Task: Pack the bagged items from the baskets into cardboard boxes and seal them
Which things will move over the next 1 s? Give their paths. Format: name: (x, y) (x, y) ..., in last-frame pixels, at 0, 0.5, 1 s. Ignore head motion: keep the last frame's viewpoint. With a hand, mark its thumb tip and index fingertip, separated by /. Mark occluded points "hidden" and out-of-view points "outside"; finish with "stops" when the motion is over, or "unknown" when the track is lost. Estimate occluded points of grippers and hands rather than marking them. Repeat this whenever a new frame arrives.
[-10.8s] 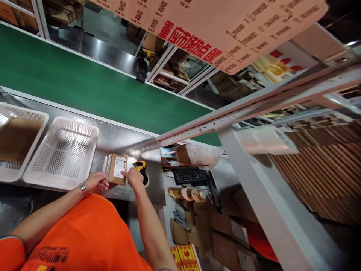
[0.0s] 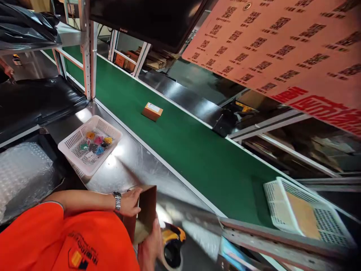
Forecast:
brown folding cardboard box: (141, 215) (140, 206) (141, 208)
left hand: (138, 207)/(143, 186) (134, 207)/(137, 187) (135, 215)/(137, 197)

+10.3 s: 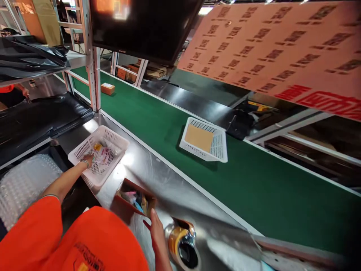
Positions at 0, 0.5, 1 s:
bagged yellow item: (97, 148) (106, 151) (117, 155)

